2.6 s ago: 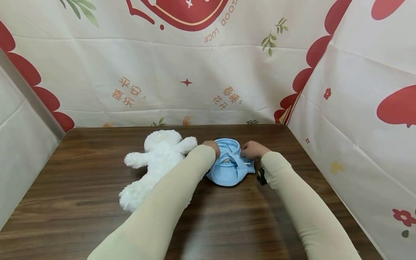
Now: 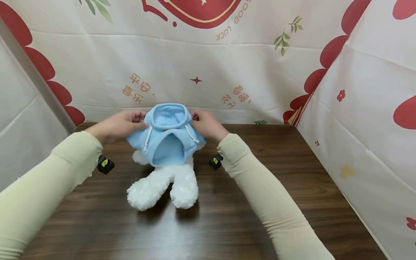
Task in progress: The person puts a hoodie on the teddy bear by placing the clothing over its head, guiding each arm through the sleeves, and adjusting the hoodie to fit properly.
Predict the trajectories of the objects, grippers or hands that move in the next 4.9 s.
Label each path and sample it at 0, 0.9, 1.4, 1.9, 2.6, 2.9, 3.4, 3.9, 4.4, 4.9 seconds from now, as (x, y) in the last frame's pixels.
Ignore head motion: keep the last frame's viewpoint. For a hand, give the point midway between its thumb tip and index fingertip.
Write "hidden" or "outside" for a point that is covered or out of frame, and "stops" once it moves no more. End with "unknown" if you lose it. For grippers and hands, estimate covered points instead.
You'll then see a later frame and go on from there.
white teddy bear: (168, 172) (171, 172) (185, 176) (205, 185) (208, 190) stops
light blue toy hoodie: (168, 135) (173, 144) (187, 145) (202, 152) (204, 159) (204, 159) (204, 157) (205, 143) (208, 115) (205, 109)
left hand: (156, 123) (157, 153) (170, 153) (183, 162) (187, 160) (189, 156) (189, 153) (190, 138) (193, 110) (193, 107)
right hand: (198, 122) (202, 139) (215, 141) (230, 149) (234, 154) (233, 152) (233, 149) (235, 134) (237, 109) (232, 106)

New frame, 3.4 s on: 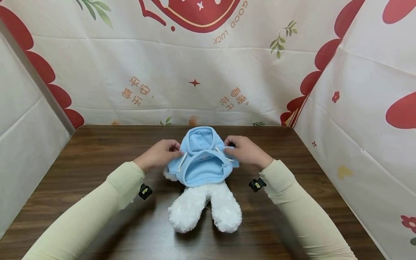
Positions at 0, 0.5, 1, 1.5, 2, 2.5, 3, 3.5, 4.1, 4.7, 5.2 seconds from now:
white teddy bear: (204, 188) (204, 188) (204, 188) (204, 188) (204, 188) (204, 188) (204, 188) (204, 188) (207, 175) (210, 174) (210, 173)
light blue toy hoodie: (202, 157) (203, 143) (206, 116) (203, 111) (199, 128) (200, 133) (198, 132) (196, 135) (196, 136) stops
left hand: (188, 154) (188, 139) (192, 112) (191, 109) (188, 125) (189, 135) (190, 145) (190, 147) (190, 153) (192, 159) (193, 157)
right hand: (231, 150) (233, 135) (235, 111) (229, 108) (226, 124) (225, 130) (218, 143) (217, 144) (220, 146) (218, 148) (219, 151)

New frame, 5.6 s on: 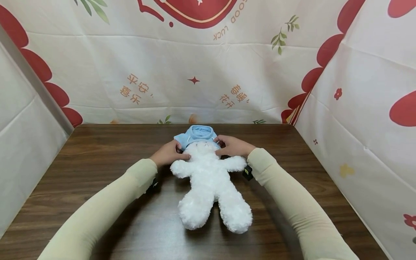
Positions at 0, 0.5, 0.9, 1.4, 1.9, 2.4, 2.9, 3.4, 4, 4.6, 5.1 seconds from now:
left hand: (192, 153) (194, 147) (195, 156) (192, 157) (191, 157) (201, 151) (200, 153) (196, 155) (199, 157) (198, 158) (194, 161)
right hand: (221, 148) (221, 148) (221, 148) (221, 150) (221, 150) (218, 151) (216, 151) (218, 150) (221, 153) (223, 155) (226, 160)

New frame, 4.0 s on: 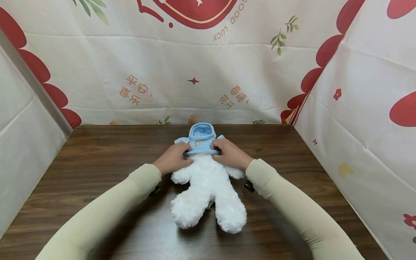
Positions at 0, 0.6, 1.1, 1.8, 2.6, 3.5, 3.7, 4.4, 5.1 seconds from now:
light blue toy hoodie: (202, 140) (203, 142) (202, 143) (203, 142) (203, 144) (203, 147) (203, 149) (206, 148) (206, 147)
left hand: (199, 158) (198, 158) (194, 162) (200, 156) (209, 166) (208, 166) (208, 172) (208, 168) (202, 169)
right hand: (221, 154) (223, 156) (226, 160) (224, 155) (219, 163) (216, 164) (217, 169) (220, 163) (223, 163)

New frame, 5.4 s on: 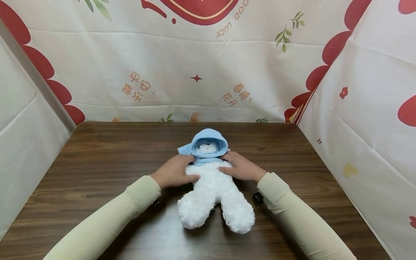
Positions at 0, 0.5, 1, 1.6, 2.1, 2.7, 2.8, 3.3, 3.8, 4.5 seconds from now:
white teddy bear: (212, 180) (214, 180) (215, 180) (218, 182) (218, 184) (228, 179) (231, 176) (214, 173) (209, 175) (210, 177)
light blue toy hoodie: (207, 147) (208, 145) (207, 144) (205, 140) (206, 142) (207, 133) (210, 129) (205, 133) (202, 136) (204, 139)
left hand: (204, 172) (205, 165) (214, 167) (222, 165) (224, 174) (226, 162) (227, 159) (199, 142) (207, 167) (207, 170)
right hand: (224, 164) (231, 161) (241, 168) (238, 156) (241, 156) (243, 155) (245, 150) (224, 153) (222, 157) (221, 163)

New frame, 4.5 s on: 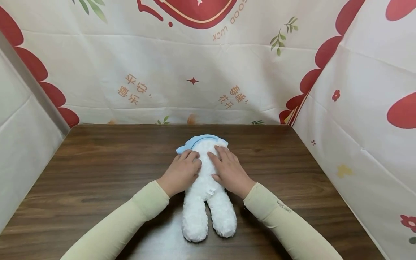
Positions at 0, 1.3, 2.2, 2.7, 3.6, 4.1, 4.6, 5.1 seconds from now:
light blue toy hoodie: (201, 141) (199, 140) (205, 145) (205, 142) (206, 145) stops
left hand: (204, 171) (208, 164) (207, 163) (206, 162) (205, 163) (203, 166) (203, 164) (202, 169)

